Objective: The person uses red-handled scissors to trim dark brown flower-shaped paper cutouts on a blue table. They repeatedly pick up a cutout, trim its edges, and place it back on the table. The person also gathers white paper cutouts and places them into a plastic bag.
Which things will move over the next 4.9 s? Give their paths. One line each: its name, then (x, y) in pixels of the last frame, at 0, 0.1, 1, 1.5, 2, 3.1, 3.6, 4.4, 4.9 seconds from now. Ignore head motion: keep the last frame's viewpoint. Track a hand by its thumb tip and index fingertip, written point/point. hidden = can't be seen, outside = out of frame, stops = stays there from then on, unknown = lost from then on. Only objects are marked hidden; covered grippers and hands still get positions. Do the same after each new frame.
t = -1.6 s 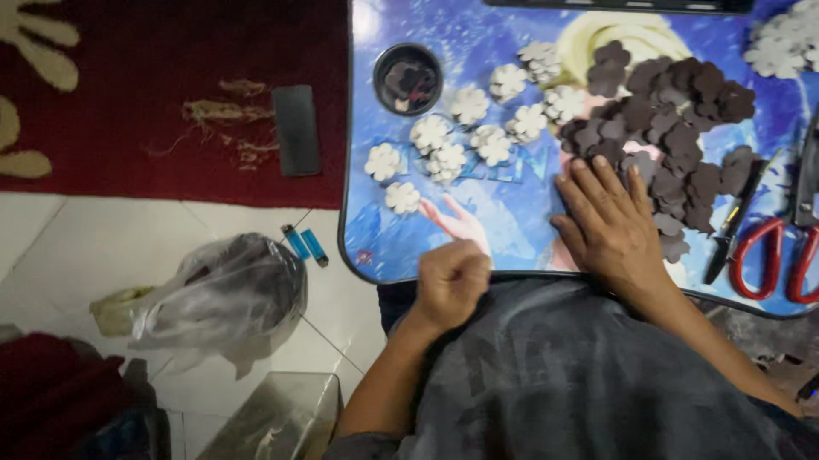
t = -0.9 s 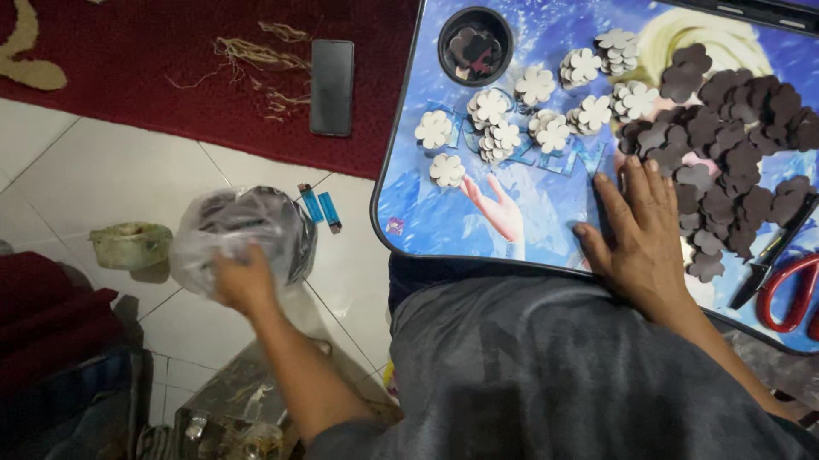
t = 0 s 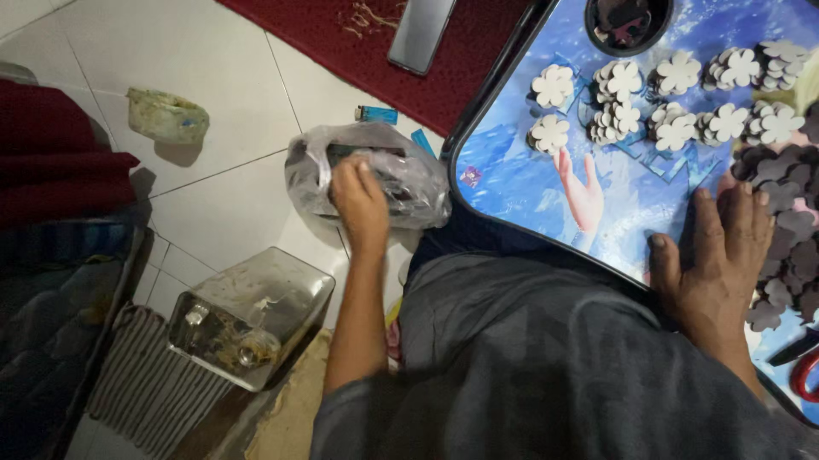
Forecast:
clear plastic bag with a few cutouts: (352, 176) (350, 174) (260, 175) (585, 201) (744, 289) (660, 275) (650, 259) (653, 268) (656, 273)
plastic bag full of dark cutouts: (390, 185) (392, 183) (374, 195) stops
left hand: (367, 160)/(359, 148) (375, 174)/(338, 143) (222, 200)/(212, 194) (537, 202)/(521, 144) (672, 262)/(654, 250) (631, 235)/(645, 209) (616, 222)/(628, 202) (616, 224)/(627, 198) (619, 228)/(628, 201)
right hand: (653, 236)/(702, 200) (652, 235)/(702, 198) (640, 244)/(685, 211) (649, 262)/(683, 238) (763, 348)/(801, 346) (649, 306)/(724, 292) (643, 297)/(685, 281) (692, 311)/(680, 289) (702, 310)/(703, 282)

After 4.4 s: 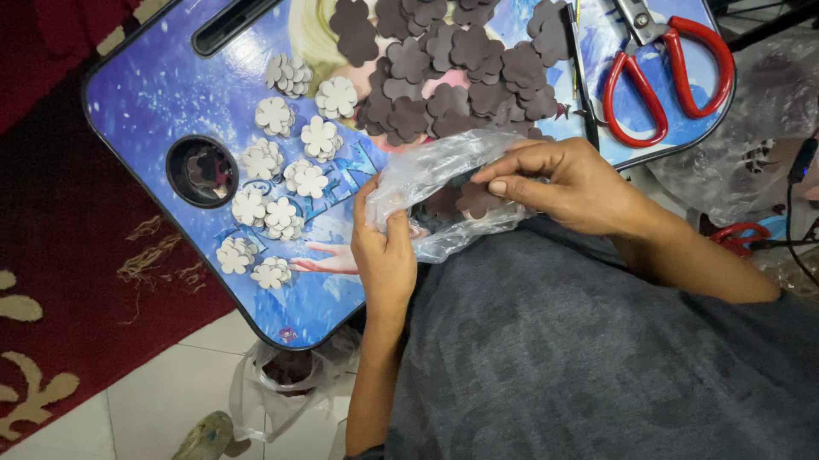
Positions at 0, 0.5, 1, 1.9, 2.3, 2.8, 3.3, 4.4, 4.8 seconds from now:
clear plastic bag with a few cutouts: (448, 192) (454, 191) (460, 188) (443, 174) (447, 178) (484, 166) (497, 158) (608, 38) (580, 35)
small clear plastic cup: hidden hidden hidden hidden hidden hidden hidden (656, 220) (500, 209)
round blue lid: hidden hidden hidden (797, 227) (797, 227) hidden hidden (691, 231) (521, 208)
left hand: (396, 202)/(383, 175) (400, 201)/(386, 175) (397, 205)/(382, 179) (398, 224)/(343, 184) (415, 226)/(377, 190) (456, 216)/(393, 177) (494, 221)/(413, 162) (569, 134)/(470, 37) (523, 232)/(514, 170)
right hand: (495, 189)/(476, 182) (500, 179)/(478, 160) (550, 165)/(549, 152) (569, 221)/(584, 198) (731, 228)/(736, 224) (771, 215)/(793, 207) (777, 209)/outside (646, 249)/(728, 205) (521, 237)/(533, 152)

